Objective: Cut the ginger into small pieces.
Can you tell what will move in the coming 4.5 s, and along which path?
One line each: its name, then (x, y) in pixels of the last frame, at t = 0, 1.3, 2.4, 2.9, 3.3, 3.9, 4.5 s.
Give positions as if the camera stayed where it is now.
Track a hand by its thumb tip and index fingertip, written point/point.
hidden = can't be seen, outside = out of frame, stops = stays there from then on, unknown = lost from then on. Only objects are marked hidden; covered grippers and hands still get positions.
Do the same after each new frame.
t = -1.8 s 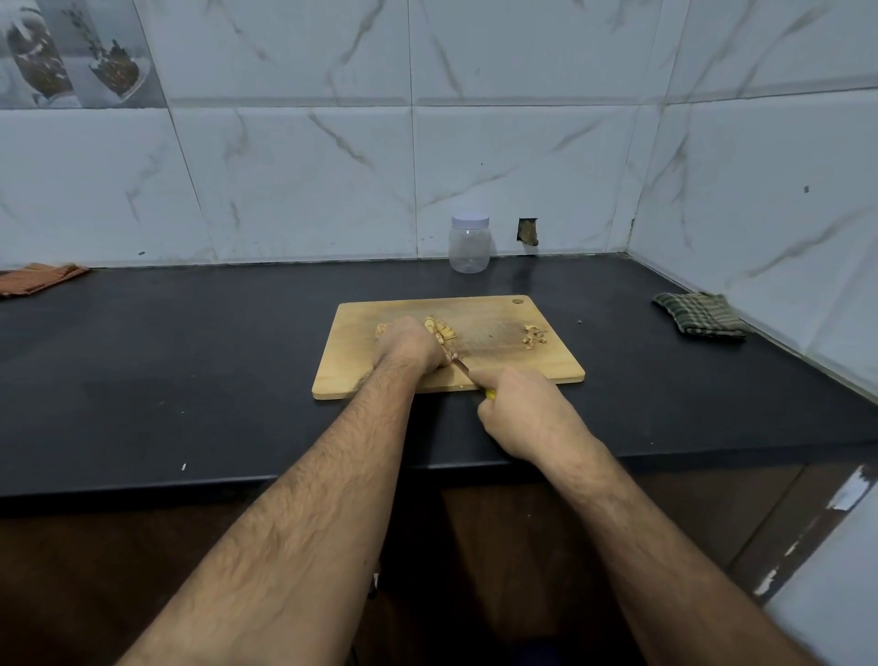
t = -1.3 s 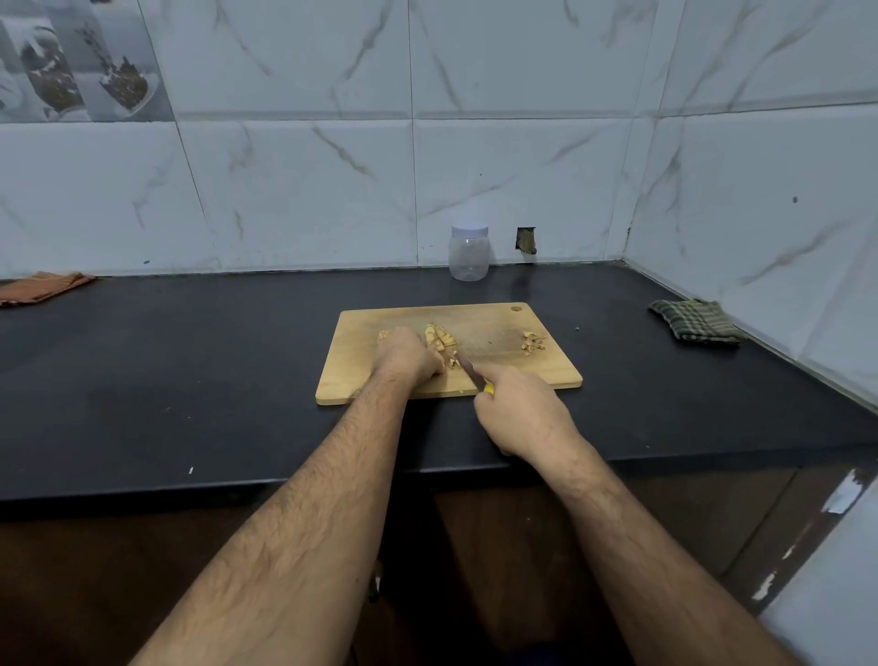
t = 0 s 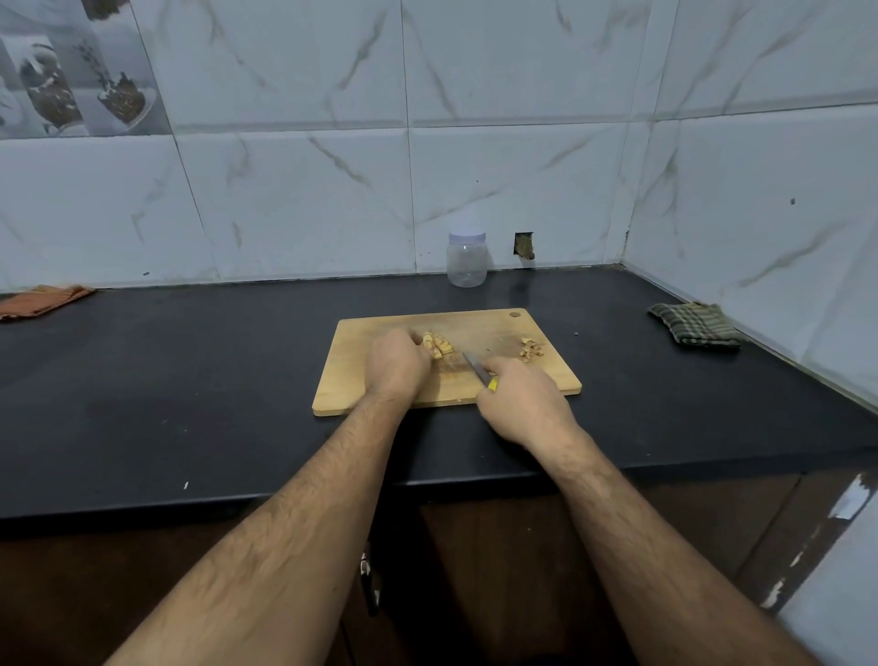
yellow-handled knife: (486, 378) (480, 387) (462, 382) (475, 394) (466, 391) (470, 398) (465, 391)
left hand: (422, 346)/(421, 342) (446, 374)/(449, 373) (454, 378)/(451, 370) stops
right hand: (491, 390)/(479, 366) (492, 403)/(474, 374) (472, 407)/(456, 386) (491, 422)/(473, 388) (473, 414)/(455, 380) (486, 432)/(465, 399) (475, 412)/(453, 380)

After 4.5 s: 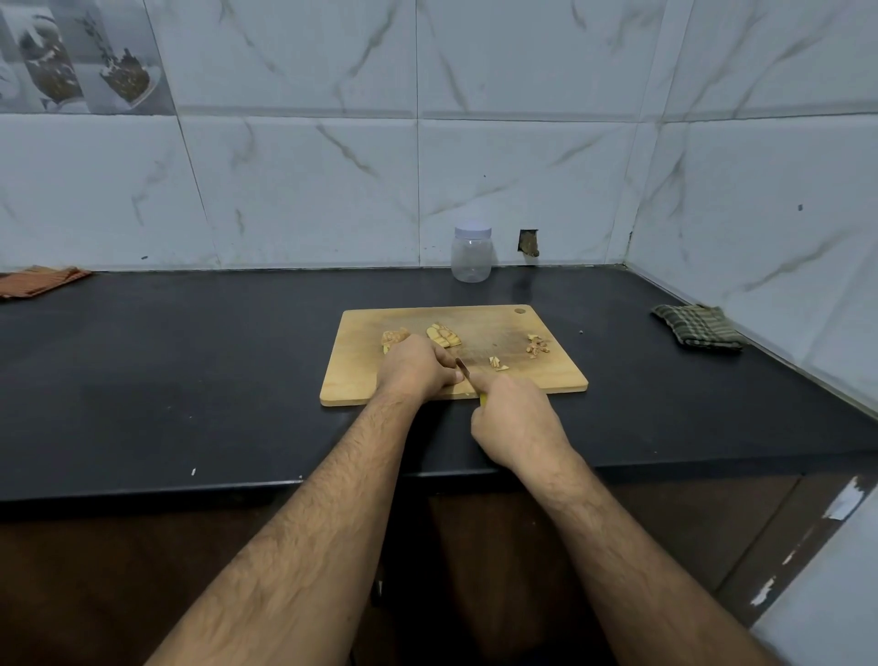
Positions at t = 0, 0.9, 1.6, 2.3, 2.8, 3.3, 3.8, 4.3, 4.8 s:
yellow-handled knife: (475, 384) (471, 384) (480, 389) (476, 390) (477, 389) (475, 390) (472, 390) (480, 392) (496, 381)
small ginger slice: (458, 373) (456, 367) (460, 367) (459, 366) (461, 367) (461, 367) (461, 366) (458, 364) (483, 360)
left hand: (459, 374)/(455, 364) (457, 371)/(454, 369) (456, 370)/(454, 368) (454, 370)/(449, 371) (458, 370)/(451, 367) (457, 371)/(450, 368) (458, 371)/(450, 367) (451, 374)/(449, 370) (428, 354)/(430, 364)
right hand: (485, 406)/(462, 373) (483, 404)/(463, 371) (494, 419)/(475, 387) (487, 411)/(470, 380) (489, 413)/(469, 379) (488, 415)/(469, 383) (487, 419)/(469, 392) (489, 415)/(476, 386) (506, 408)/(492, 371)

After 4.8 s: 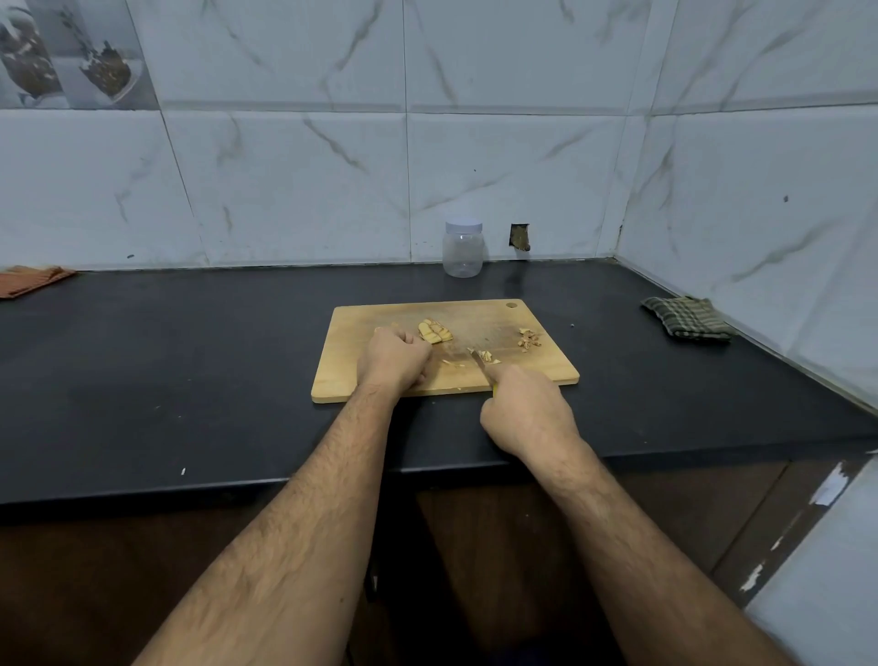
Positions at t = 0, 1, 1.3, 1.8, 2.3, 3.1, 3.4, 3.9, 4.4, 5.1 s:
yellow-handled knife: (487, 375) (485, 377) (493, 370) (468, 348) (470, 348) (487, 374) (483, 379) (478, 375) (474, 375) (484, 387)
long ginger slice: hidden hidden hidden hidden (434, 334) (457, 365) stops
left hand: (420, 349)/(421, 359) (422, 348)/(428, 358) (422, 350)/(429, 358) (438, 337)/(423, 338) (433, 334)/(422, 343) (447, 367)/(447, 367) (450, 374)/(446, 360) (455, 368)/(452, 353) stops
right hand: (498, 402)/(483, 365) (504, 393)/(492, 401) (505, 384)/(486, 361) (478, 365)/(466, 345) (478, 366)/(465, 342) (498, 394)/(478, 369) (494, 397)/(473, 368) (493, 390)/(468, 358) (492, 392)/(465, 351) (505, 413)/(480, 371)

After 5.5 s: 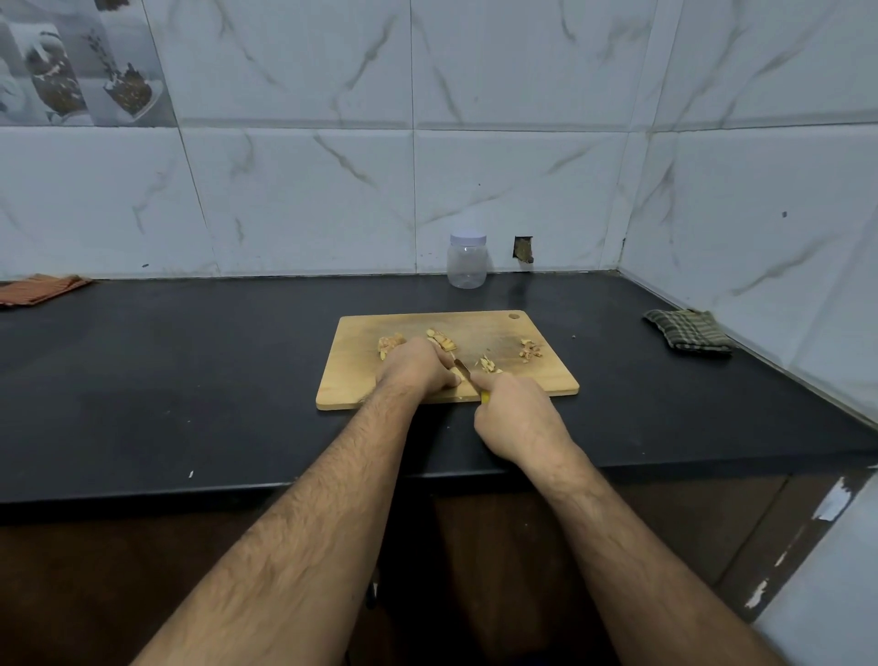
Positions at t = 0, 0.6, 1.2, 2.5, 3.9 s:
right hand: (492, 404)/(469, 366) (488, 414)/(464, 387) (489, 407)/(468, 373) (494, 409)/(473, 377) (490, 410)/(472, 379)

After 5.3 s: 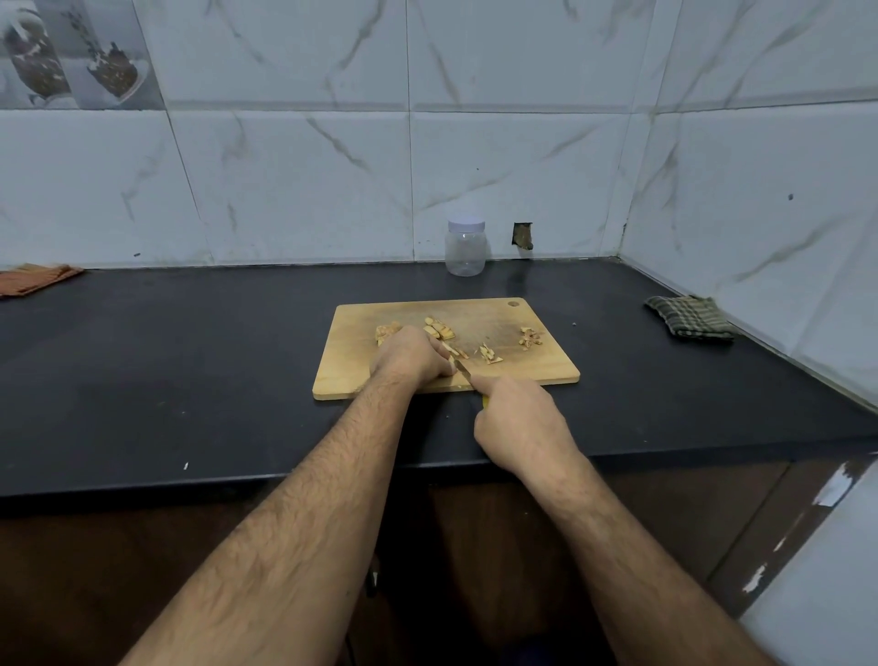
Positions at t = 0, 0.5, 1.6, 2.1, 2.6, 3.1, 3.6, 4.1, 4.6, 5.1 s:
yellow-handled knife: (475, 384) (470, 375) (473, 385) (477, 379) (462, 379) (458, 360) (478, 367) (484, 355) (484, 352) (515, 348)
long ginger slice: (453, 361) (451, 359) (452, 353) (450, 353) (453, 350) (467, 342) (476, 342) hidden hidden hidden
left hand: (452, 368)/(450, 359) (444, 359)/(441, 361) (455, 360)/(437, 357) (452, 360)/(438, 358) (429, 356)/(430, 359) (422, 344)/(427, 356) (424, 341)/(426, 354) (424, 341)/(428, 354) (424, 338)/(428, 353) (446, 343)/(439, 349)
right hand: (488, 408)/(470, 375) (481, 398)/(461, 362) (493, 412)/(466, 379) (491, 401)/(470, 366) (478, 399)/(456, 370) (473, 379)/(453, 351) (492, 382)/(468, 346) (500, 373)/(476, 339) (498, 369)/(480, 349) (532, 363)/(516, 346)

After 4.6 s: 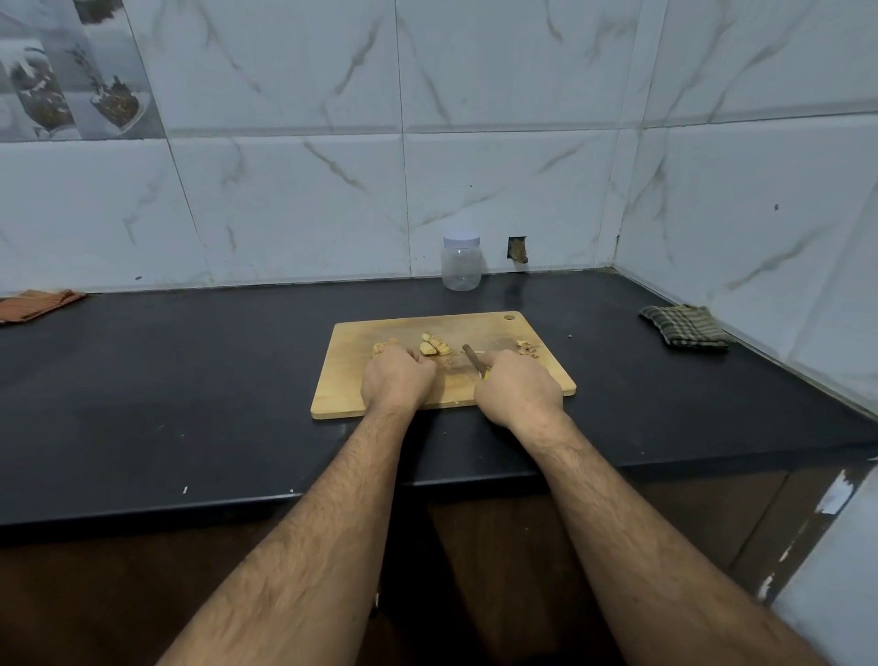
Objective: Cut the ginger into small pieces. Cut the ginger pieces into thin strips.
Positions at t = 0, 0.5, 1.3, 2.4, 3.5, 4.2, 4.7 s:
yellow-handled knife: (480, 368) (511, 363) (512, 361) (522, 345) (520, 348) (492, 355) (492, 356)
bunch of thin ginger strips: (481, 357) (485, 364) (487, 361) (474, 342) (467, 337) stops
left hand: (421, 355)/(425, 369) (443, 359)/(436, 365) (490, 354)/(475, 351) (476, 329)/(474, 328) (442, 311)/(449, 314) (435, 343)/(435, 345) (436, 344)/(440, 344)
right hand: (494, 385)/(476, 365) (528, 378)/(512, 360) (519, 373)/(515, 365) (528, 358)/(520, 357) (527, 359)/(520, 352) (498, 365)/(490, 340) (497, 365)/(490, 343)

